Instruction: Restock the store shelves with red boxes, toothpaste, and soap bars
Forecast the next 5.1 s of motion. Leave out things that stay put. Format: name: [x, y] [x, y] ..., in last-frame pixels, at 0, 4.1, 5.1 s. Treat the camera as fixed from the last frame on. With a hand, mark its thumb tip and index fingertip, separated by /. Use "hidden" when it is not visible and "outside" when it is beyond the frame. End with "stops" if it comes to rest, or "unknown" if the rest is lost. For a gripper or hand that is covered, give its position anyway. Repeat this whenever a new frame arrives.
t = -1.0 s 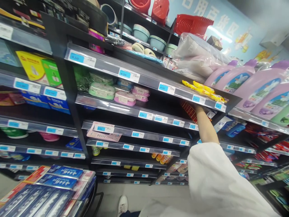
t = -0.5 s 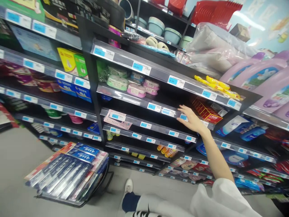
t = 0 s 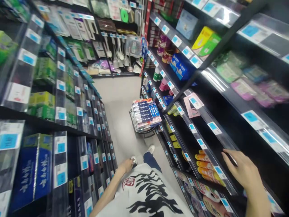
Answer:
small red and yellow box: hidden [161, 128] [171, 148]
right hand: [225, 157]/[221, 151] [155, 134]/[167, 128] [167, 155]/[178, 153]

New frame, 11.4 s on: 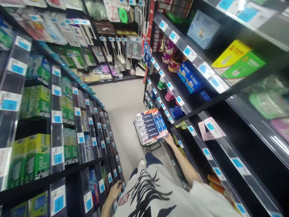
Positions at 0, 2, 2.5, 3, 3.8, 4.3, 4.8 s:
blue toothpaste box: [162, 122] [160, 124] outside outside outside outside outside
left hand: [121, 185]/[126, 186] [153, 193]/[154, 188] outside outside outside outside outside
right hand: [164, 137]/[166, 134] [161, 128]/[162, 129] outside outside outside outside outside

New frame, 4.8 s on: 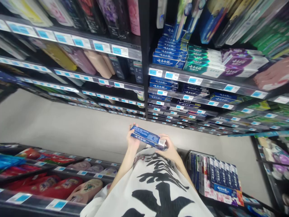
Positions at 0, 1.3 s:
blue toothpaste box: [148, 137] [169, 136]
left hand: [134, 128]/[134, 125] [159, 121]/[159, 123]
right hand: [157, 151]/[160, 140] [173, 145]/[175, 140]

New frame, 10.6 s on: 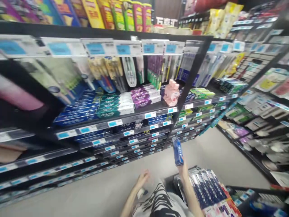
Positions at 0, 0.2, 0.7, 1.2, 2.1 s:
blue toothpaste box: [178, 151] [153, 157] [138, 170] [139, 170] [135, 177]
left hand: [151, 173]/[150, 170] [146, 165]/[148, 159] [135, 169]/[135, 161] [136, 171]/[136, 162] [125, 169]/[132, 161]
right hand: [182, 157]/[177, 157] [163, 161]/[160, 162] [158, 163]/[157, 167] [159, 161]/[154, 164] [151, 170]/[148, 164]

